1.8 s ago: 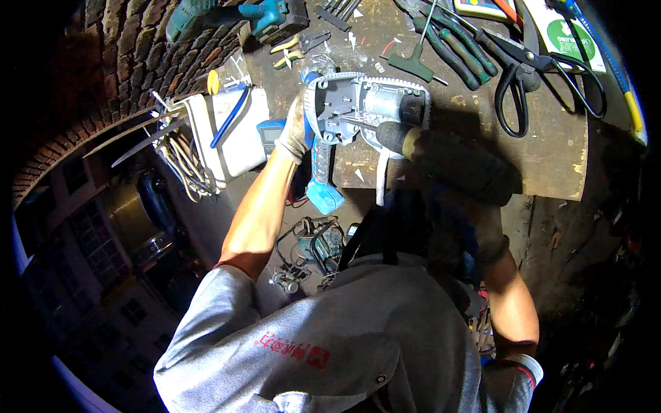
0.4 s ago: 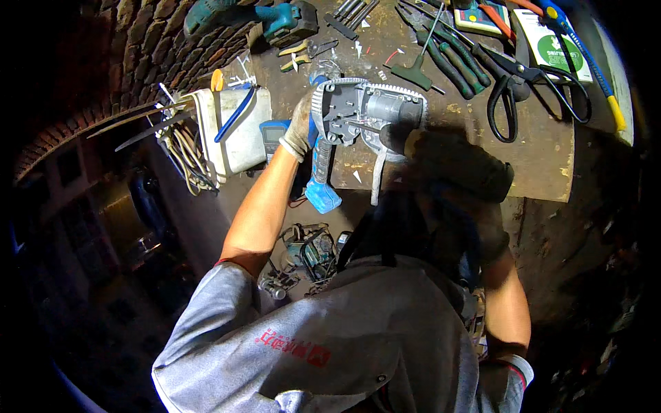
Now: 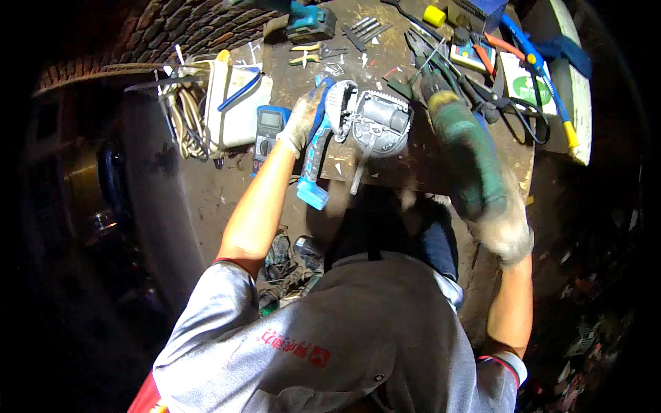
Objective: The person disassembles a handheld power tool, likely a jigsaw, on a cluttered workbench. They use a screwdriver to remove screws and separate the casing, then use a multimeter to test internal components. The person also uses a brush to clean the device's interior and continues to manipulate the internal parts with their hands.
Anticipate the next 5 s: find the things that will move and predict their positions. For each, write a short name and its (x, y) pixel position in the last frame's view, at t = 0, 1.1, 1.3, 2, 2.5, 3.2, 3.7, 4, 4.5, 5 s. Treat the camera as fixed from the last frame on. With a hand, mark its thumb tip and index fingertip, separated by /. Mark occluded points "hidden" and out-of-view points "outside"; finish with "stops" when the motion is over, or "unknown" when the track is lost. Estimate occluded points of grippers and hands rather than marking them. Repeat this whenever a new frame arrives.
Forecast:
green cordless drill: (465, 150) (431, 91) stops
gray power tool with blue handle: (358, 120) (362, 119) (360, 120) (367, 117) (365, 114) (371, 120) (373, 116) (372, 116) (367, 118) (366, 118)
blue handle casing half: (317, 160) (332, 155) (330, 156) (357, 165) (349, 161) (342, 155) (344, 152) (345, 155) (342, 150) (341, 150)
left hand: (326, 84)/(339, 84) (358, 101)/(358, 93) (348, 103)/(357, 98) (351, 111)/(366, 90) (353, 75)/(370, 72) (371, 79)/(385, 70) (384, 84)/(389, 68) (348, 124)/(357, 114) (346, 148)/(359, 131) (345, 138)/(361, 131)
right hand: (450, 189)/(468, 126) (376, 142)/(402, 91) (377, 140)/(400, 92) (373, 113)/(391, 97) (369, 105)/(386, 90) (367, 110)/(380, 97) (371, 106)/(390, 100) (378, 107)/(394, 102) (369, 117)/(391, 95) (367, 114)/(389, 100)

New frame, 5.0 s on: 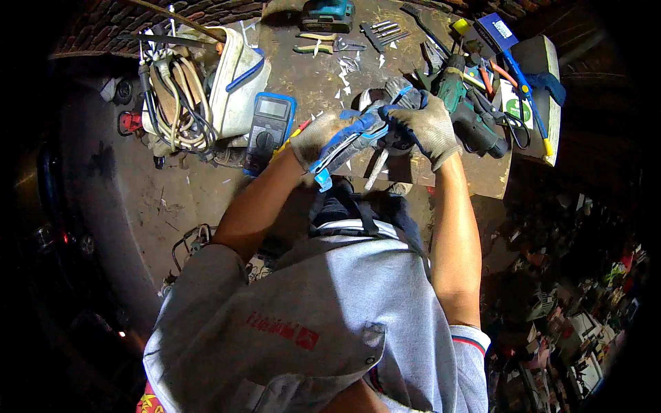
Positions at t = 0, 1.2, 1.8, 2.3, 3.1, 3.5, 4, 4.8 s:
blue handle casing half: (353, 147) (360, 156) (361, 159) (362, 158) (380, 156) (384, 158) (389, 157) (403, 163)
left hand: (363, 135)/(373, 128) (374, 131)/(380, 115) (353, 136)/(376, 127) (355, 133)/(377, 126) (356, 140)/(376, 123) (357, 143)/(371, 117) (364, 139)/(374, 120) (365, 134)/(375, 121)
right hand: (388, 114)/(399, 101) (393, 121)/(399, 104) (394, 123)/(402, 110) (410, 126)/(414, 119) (380, 151)/(380, 157) (389, 149)/(385, 155) (385, 154)/(390, 152) (410, 156)/(409, 160)

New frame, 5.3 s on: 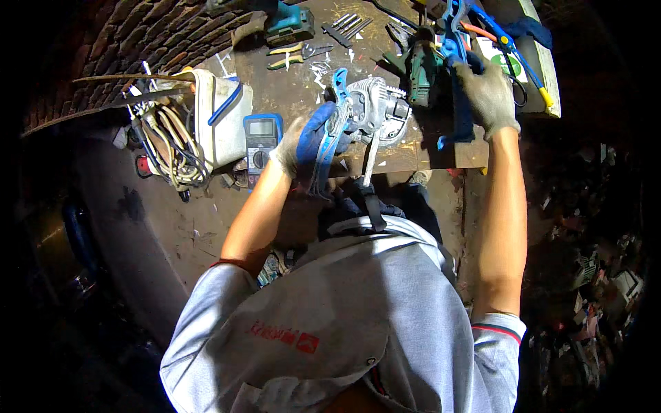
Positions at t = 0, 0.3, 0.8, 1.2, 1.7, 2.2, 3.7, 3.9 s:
left hand: (329, 108)/(350, 115) (337, 123)/(349, 113) (344, 149)/(350, 125) (346, 135)/(354, 111) (353, 142)/(357, 117) (341, 147)/(342, 115) (343, 119)/(353, 110) (352, 134)/(359, 106)
right hand: (457, 64)/(471, 59) (456, 61)/(472, 49) (351, 132)/(360, 144) (356, 128)/(361, 139) (354, 127)/(360, 136) (339, 130)/(355, 133) (356, 141)/(352, 143) (363, 151)/(357, 137)

